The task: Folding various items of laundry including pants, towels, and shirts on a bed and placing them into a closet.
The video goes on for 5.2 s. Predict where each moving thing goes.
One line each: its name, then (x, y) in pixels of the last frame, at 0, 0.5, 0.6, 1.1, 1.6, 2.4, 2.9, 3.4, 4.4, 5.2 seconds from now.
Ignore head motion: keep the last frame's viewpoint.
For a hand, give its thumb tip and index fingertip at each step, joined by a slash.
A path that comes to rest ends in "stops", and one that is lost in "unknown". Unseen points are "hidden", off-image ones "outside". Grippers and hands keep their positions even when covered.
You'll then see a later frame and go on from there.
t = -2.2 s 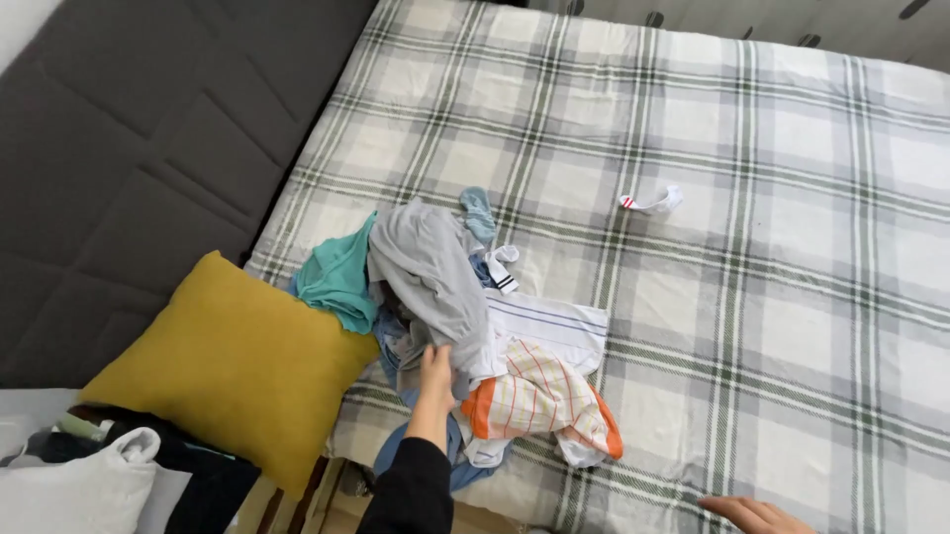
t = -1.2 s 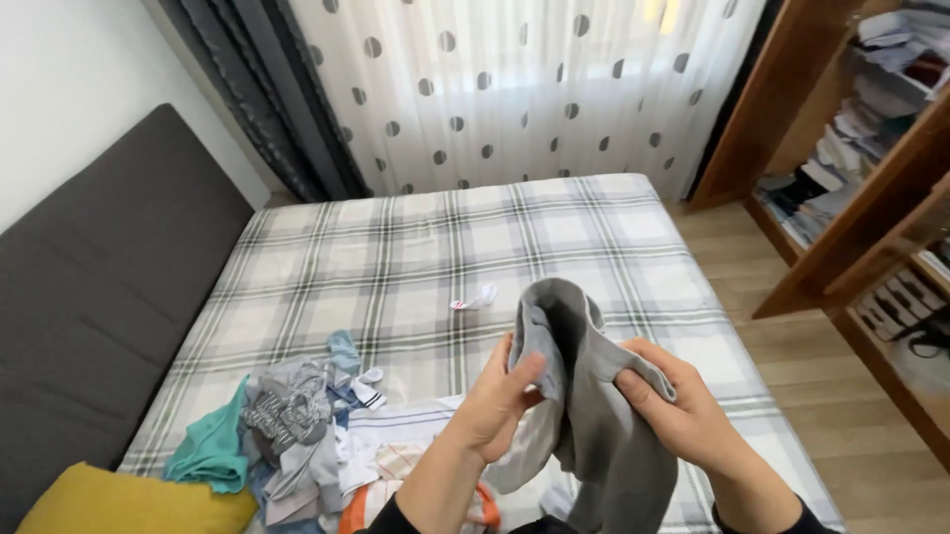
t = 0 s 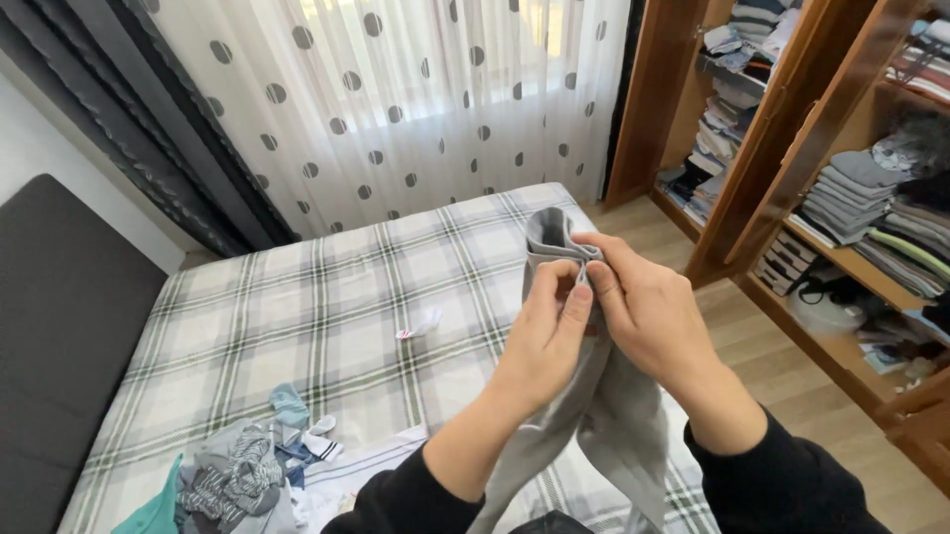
plain light gray pants: (594, 386) (584, 324) (582, 323) (613, 341) (593, 316) (567, 458) (561, 472) (558, 492) (554, 440) (555, 441)
left hand: (585, 294)/(586, 278) (505, 336)/(501, 338) (508, 338)/(514, 348) (506, 349)/(492, 357) (519, 291)/(514, 281) outside/(510, 522) outside outside (513, 447)/(512, 442) outside
right hand: (593, 267)/(578, 245) (640, 228)/(630, 189) (642, 227)/(631, 193) (725, 228)/(705, 210) (690, 196)/(679, 191) outside (587, 497)/(591, 499) outside (594, 456)/(592, 448) (574, 488)/(587, 493)

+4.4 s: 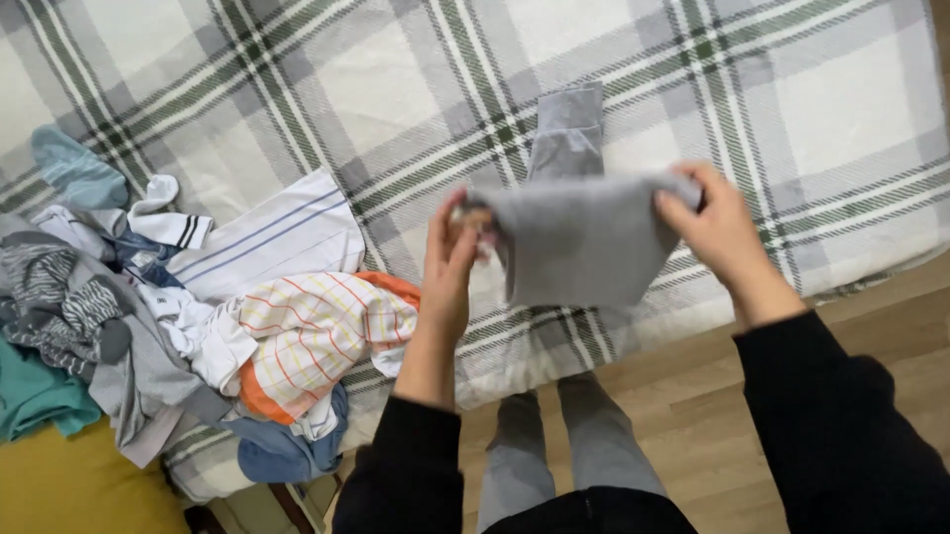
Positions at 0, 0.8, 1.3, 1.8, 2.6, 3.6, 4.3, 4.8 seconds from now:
plain light gray pants: (576, 237) (573, 176) (590, 223) stops
gray leggings with mauve waistband: (145, 378) (145, 378) (145, 378) (145, 378) outside outside hidden hidden
left hand: (483, 248)/(481, 225) (494, 404)/(503, 398) (432, 437)/(442, 428) (175, 468)/(178, 461) outside unknown
right hand: (652, 230)/(646, 204) (594, 248)/(612, 240) (666, 270)/(690, 245) (539, 384)/(537, 371) (289, 465)/(291, 445) outside unknown

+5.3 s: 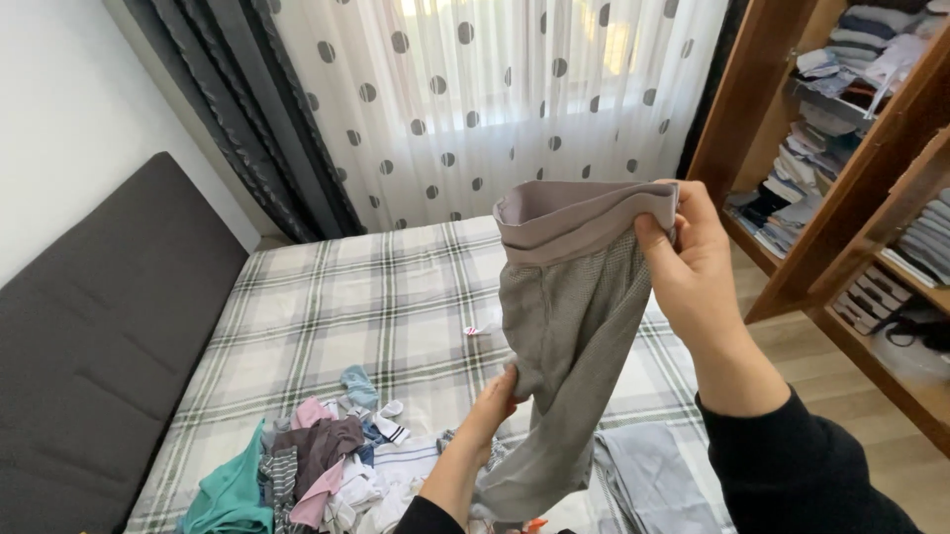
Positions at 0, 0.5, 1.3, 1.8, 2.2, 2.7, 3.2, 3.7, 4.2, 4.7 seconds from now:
gray leggings with mauve waistband: (572, 334) (647, 289) (670, 315) (617, 285) (645, 370) (557, 522) (548, 515) (548, 533) outside (557, 476)
left hand: (512, 363)/(516, 373) (489, 289)/(494, 299) (528, 337)/(524, 319) (524, 262)/(521, 256) (504, 350)/(515, 341) outside outside outside outside (510, 494)/(506, 505)
right hand: (645, 217)/(644, 205) (849, 159)/(864, 142) (846, 187)/(849, 172) (767, 174)/(765, 160) (820, 381)/(803, 362) outside outside outside outside (592, 475)/(603, 468)

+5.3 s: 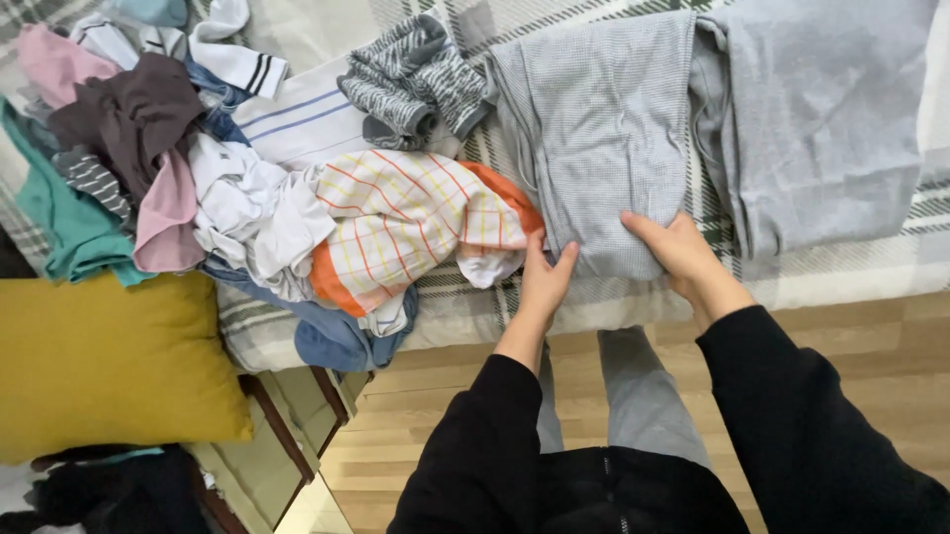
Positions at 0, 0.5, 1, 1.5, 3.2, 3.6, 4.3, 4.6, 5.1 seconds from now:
gray leggings with mauve waistband: (601, 141) (689, 156) (856, 89) (806, 103) outside hidden hidden hidden hidden
left hand: (577, 242)/(543, 226) (548, 323)/(558, 319) (588, 319)/(595, 316) (619, 309)/(627, 306) outside outside unknown
right hand: (609, 207)/(637, 194) (753, 176)/(775, 109) (911, 187)/(942, 148) (879, 207)/(910, 188) unknown

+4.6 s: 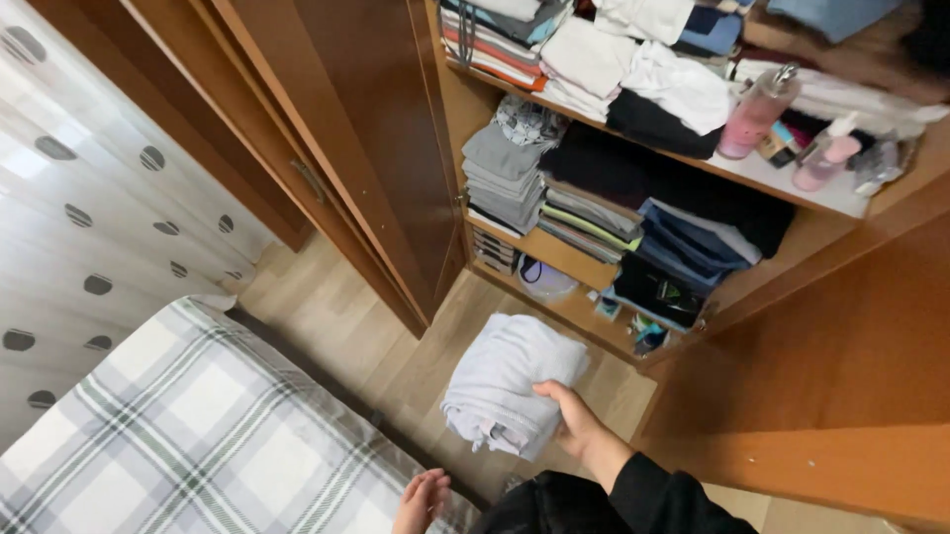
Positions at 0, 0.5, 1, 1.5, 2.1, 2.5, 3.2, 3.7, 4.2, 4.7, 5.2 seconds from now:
gray leggings with mauve waistband: (512, 381) (535, 341) (574, 261) (671, 255) hidden hidden hidden hidden hidden hidden hidden
left hand: (433, 474)/(444, 472) (436, 434)/(443, 436) (525, 219)/(567, 232) (652, 122)/(669, 156) (576, 282)/(580, 285) (562, 298)/(560, 306) (648, 431)/(639, 442) outside outside outside outside
right hand: (538, 389)/(530, 390) (549, 324)/(546, 327) (605, 258)/(600, 257) (666, 285)/(674, 285) (713, 210)/(712, 210) (674, 279)/(678, 279) (653, 459)/(654, 447) outside outside outside outside

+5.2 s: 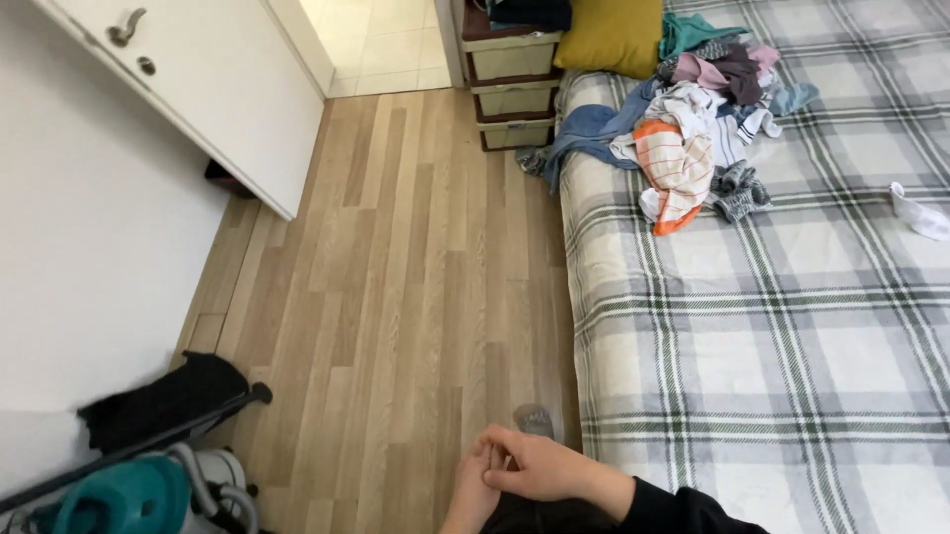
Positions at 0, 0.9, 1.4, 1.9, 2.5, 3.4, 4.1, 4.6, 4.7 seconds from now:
white towel with blue stripes: (727, 141) (727, 141) (727, 141) (727, 141) (734, 142) (717, 54) (686, 120) (706, 112) (712, 115)
left hand: (487, 429)/(507, 440) (629, 158)/(631, 159) (628, 101)/(629, 112) (645, 138)/(647, 140) (653, 117)/(653, 119) outside outside outside outside
right hand: (486, 475)/(477, 452) (621, 133)/(619, 128) (661, 100)/(655, 103) (656, 183)/(647, 188) (657, 173)/(651, 177) (736, 44)/(764, 36) (711, 132)/(708, 133) (781, 176)/(784, 179) (796, 178)/(797, 180)

